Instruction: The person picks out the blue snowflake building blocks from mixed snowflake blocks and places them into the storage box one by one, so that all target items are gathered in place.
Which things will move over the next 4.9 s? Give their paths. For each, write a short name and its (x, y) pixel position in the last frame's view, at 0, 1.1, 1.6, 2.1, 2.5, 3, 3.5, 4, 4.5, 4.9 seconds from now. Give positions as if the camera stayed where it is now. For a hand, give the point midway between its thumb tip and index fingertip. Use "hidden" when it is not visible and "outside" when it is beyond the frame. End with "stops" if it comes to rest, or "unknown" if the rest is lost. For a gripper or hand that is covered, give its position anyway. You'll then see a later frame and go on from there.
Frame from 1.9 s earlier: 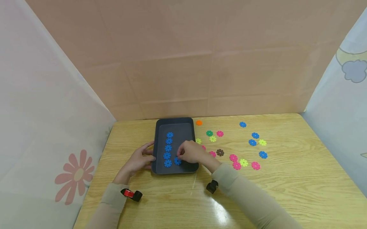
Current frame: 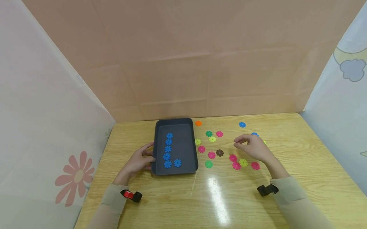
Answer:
blue snowflake block: (262, 154) (262, 154) (262, 154) (263, 156) (260, 154) (245, 148) (223, 145) (202, 145) (186, 148) (177, 153)
right hand: (238, 145) (266, 154) (267, 156) (269, 156) (266, 153) (251, 147) (228, 145) (206, 145) (188, 148) (180, 152)

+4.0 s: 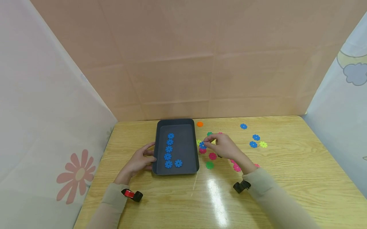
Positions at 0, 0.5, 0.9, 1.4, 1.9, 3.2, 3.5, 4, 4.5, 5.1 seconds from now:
blue snowflake block: (203, 146) (187, 148) (178, 153) (179, 155) stops
right hand: (207, 146) (189, 148) (181, 152) (181, 153) (183, 151) (245, 144) (256, 143) (258, 146) stops

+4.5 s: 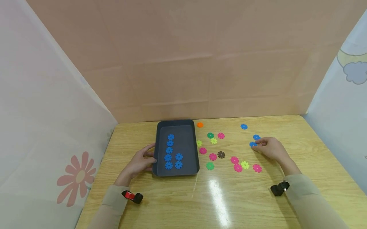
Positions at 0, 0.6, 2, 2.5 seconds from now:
blue snowflake block: (253, 144) (252, 145) (235, 143) (217, 141)
right hand: (259, 147) (258, 147) (242, 142) (224, 140)

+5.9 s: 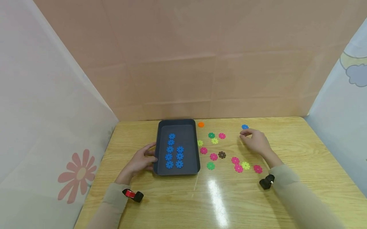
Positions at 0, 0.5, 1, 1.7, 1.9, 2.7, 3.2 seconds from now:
blue snowflake block: (258, 137) (258, 137) (258, 137) (259, 138) (259, 138) (249, 135) (228, 133)
right hand: (245, 136) (260, 136) (264, 139) (264, 139) (264, 139) (255, 134) (235, 132)

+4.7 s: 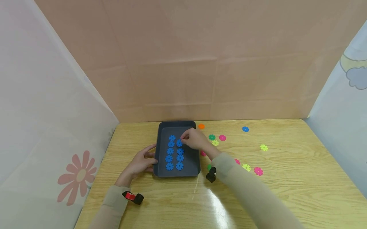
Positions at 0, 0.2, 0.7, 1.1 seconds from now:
right hand: (183, 142) (183, 142) (186, 140) (197, 134)

